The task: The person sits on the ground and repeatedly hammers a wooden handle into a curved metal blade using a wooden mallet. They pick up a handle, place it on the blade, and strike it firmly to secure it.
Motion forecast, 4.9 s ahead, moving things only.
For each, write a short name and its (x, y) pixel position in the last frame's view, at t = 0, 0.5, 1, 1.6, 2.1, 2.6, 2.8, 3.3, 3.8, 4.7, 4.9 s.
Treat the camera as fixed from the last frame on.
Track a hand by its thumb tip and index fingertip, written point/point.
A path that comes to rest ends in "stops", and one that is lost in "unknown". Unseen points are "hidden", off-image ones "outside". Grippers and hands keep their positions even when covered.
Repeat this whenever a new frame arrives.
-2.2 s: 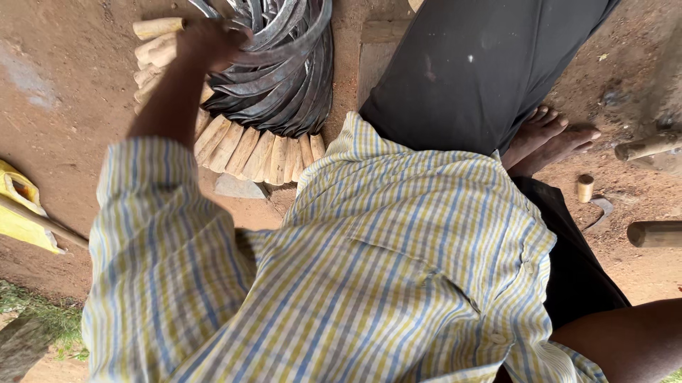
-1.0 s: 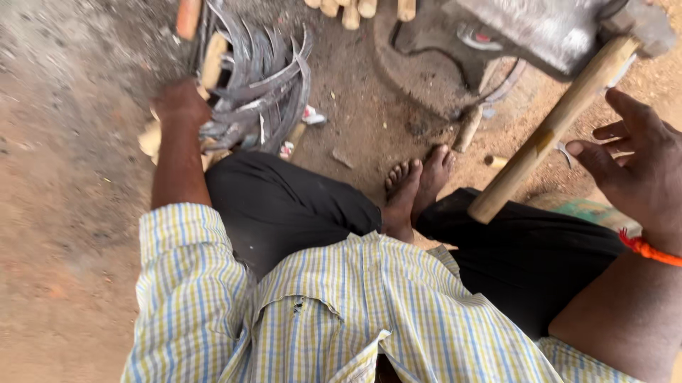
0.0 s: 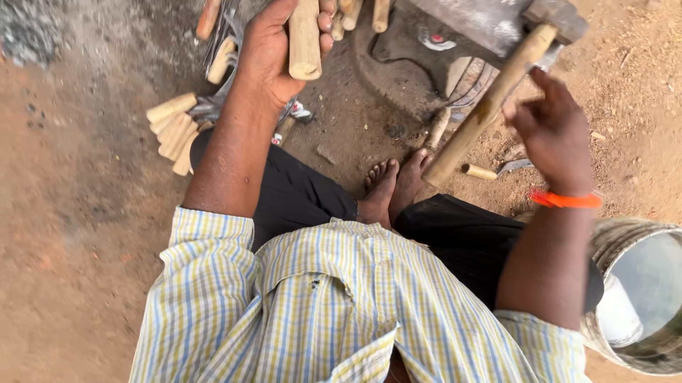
hammer with wooden handle: (506, 83) (504, 84) (632, 52) (496, 41) (505, 67) (502, 68) (503, 70) (504, 71) (502, 69) (498, 70) (506, 63)
sickle with wooden handle: (305, 27) outside (333, 1) outside outside (440, 39) (441, 39) (445, 38) (430, 33) (428, 29) (453, 25)
left hand: outside outside outside outside outside (425, 102)/(411, 65) (425, 102)/(410, 66) (422, 91)/(415, 69) (393, 78)/(427, 74) (387, 82)/(423, 75) (399, 88)/(412, 59)
right hand: (509, 112)/(538, 75) (479, 103)/(497, 83) (534, 98)/(619, 65) (466, 80)/(523, 17) (478, 126)/(523, 75) (478, 126)/(523, 70) stops

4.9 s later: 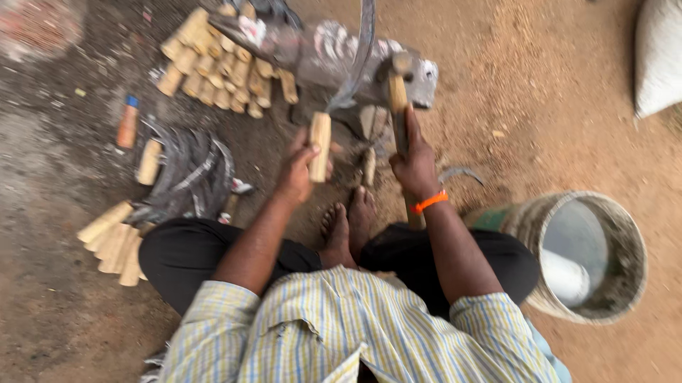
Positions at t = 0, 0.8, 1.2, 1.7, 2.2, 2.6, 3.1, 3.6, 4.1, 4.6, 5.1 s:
hammer with wooden handle: (399, 106) (422, 111) (412, 107) (392, 115) (397, 118) (439, 113) (457, 115) (433, 105) (412, 115) (413, 110) (426, 108)
sickle with wooden handle: (346, 90) (326, 115) (330, 111) (326, 103) (329, 110) (353, 102) (377, 96) (378, 94) (378, 93) (371, 96) (369, 97)
left hand: (320, 149)/(323, 122) (298, 184)/(309, 161) (324, 172)/(313, 139) (331, 166)/(314, 134) (332, 165)/(316, 133) (320, 149)/(335, 130) (334, 134)/(351, 116) (337, 130)/(355, 111) (340, 132)/(356, 110) (333, 138)/(348, 116) (326, 141)/(342, 122)
right hand: (397, 158)/(413, 107) (416, 136)/(430, 84) (412, 156)/(422, 103) (396, 165)/(402, 113) (397, 163)/(411, 110) (431, 162)/(447, 106) (439, 143)/(469, 94) (431, 150)/(448, 97) (438, 145)/(460, 98) (430, 145)/(433, 91) (434, 157)/(445, 93)

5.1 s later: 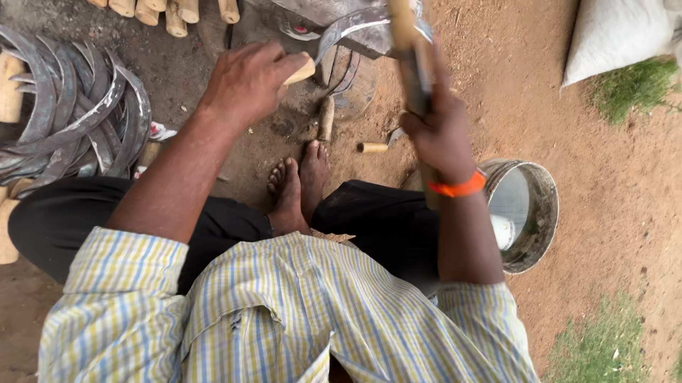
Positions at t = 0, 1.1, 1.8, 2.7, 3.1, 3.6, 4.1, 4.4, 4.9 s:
hammer with wooden handle: (411, 59) (511, 60) (408, 48) (391, 53) (394, 51) (429, 55) (392, 67) (390, 76) (386, 48)
sickle with wooden handle: (337, 30) (314, 41) (304, 40) (279, 40) (259, 42) (252, 43) (256, 36) (311, 39) (330, 28)
left hand: (279, 81)/(301, 59) (263, 109)/(280, 81) (261, 118)/(270, 87) (242, 132)/(244, 101) (227, 137)/(229, 103) (220, 140)/(223, 105) (227, 137)/(226, 102) (285, 81)/(289, 64) (316, 60)/(319, 58)
right hand: (409, 117)/(439, 44) (460, 106)/(523, 61) (411, 95)/(441, 24) (411, 91)/(442, 19) (410, 92)/(439, 20) (408, 104)/(440, 36) (397, 121)/(423, 61) (393, 127)/(418, 62) (405, 99)/(431, 36)

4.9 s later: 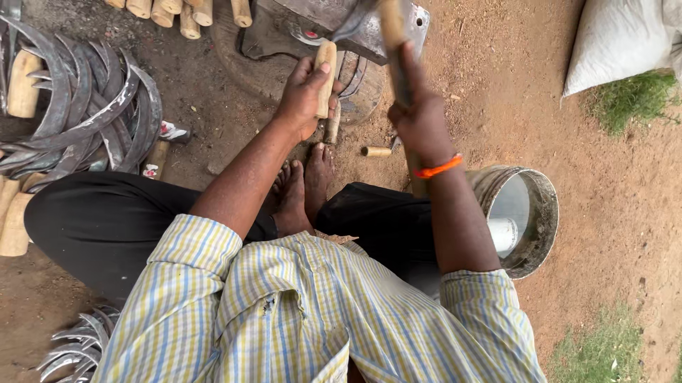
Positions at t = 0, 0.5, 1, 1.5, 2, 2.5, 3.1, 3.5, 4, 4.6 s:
hammer with wooden handle: (395, 53) (416, 58) (433, 65) (454, 71) (467, 65) (519, 53) (425, 53) (453, 60) (409, 58) (426, 53)
sickle with wooden handle: (341, 34) (341, 41) (338, 51) (341, 59) (342, 59) (349, 50) (347, 69) (347, 75) (346, 85) (340, 101)
left hand: (326, 64)/(329, 62) (318, 76)/(322, 71) (312, 89)/(316, 80) (310, 99)/(313, 91) (311, 96)/(314, 88) (316, 90)/(318, 82) (304, 110)/(305, 98) (297, 115)/(302, 107) (283, 125)/(290, 121) (264, 136)/(273, 135)
right hand: (412, 103)/(440, 43) (418, 108)/(448, 45) (424, 114)/(455, 52) (436, 108)/(470, 47) (440, 112)/(484, 49) (460, 114)/(528, 64) (421, 106)/(457, 41) (420, 112)/(448, 50) (416, 108)/(440, 41) (412, 93)/(442, 30)

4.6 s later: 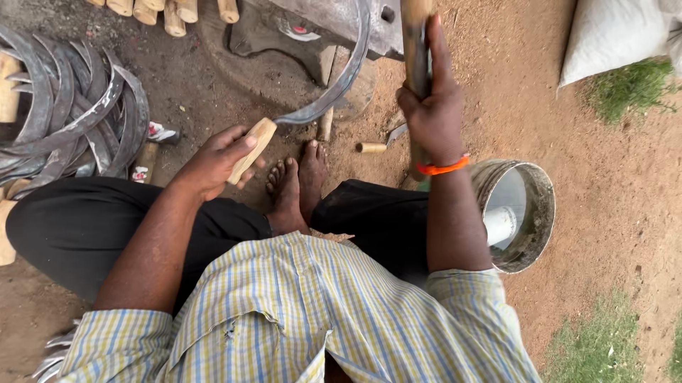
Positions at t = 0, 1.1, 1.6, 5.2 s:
hammer with wooden handle: (417, 48) (392, 45) (373, 38) (380, 85)
sickle with wooden handle: (330, 98) (262, 32) (296, 18) hidden
left hand: (253, 136)/(263, 134) (229, 131)/(242, 97) (249, 97)/(269, 66) outside
right hand: (404, 89)/(432, 23) (395, 90)/(415, 28) (378, 84)/(391, 20) (401, 119)/(419, 88)

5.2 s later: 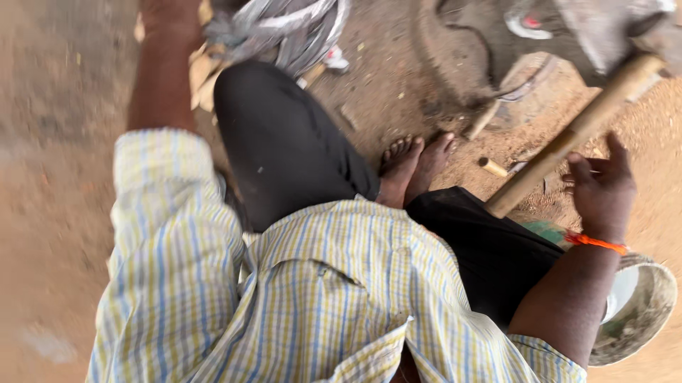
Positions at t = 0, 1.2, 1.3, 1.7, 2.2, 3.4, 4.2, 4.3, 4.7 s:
hammer with wooden handle: (586, 122) (586, 122) (586, 122) (590, 114) (613, 135) (586, 102) (620, 115) (669, 148) (650, 117)
sickle with wooden handle: hidden outside outside (486, 8) (506, 71) (513, 41) (533, 38) (547, 50) (557, 49)
left hand: (192, 28)/(193, 6) outside outside (493, 10)/outside (507, 35)/(527, 50) (473, 108)/(488, 50) (440, 102)/(472, 74) (446, 102)/(479, 76) (455, 96)/(488, 72)
right hand: (571, 158)/(609, 135) (567, 130)/(615, 107) (568, 130)/(616, 110) (559, 124)/(620, 105) (462, 155)/(527, 125) (545, 121)/(602, 99) (569, 155)/(666, 116) (611, 167)/outside (624, 145)/outside

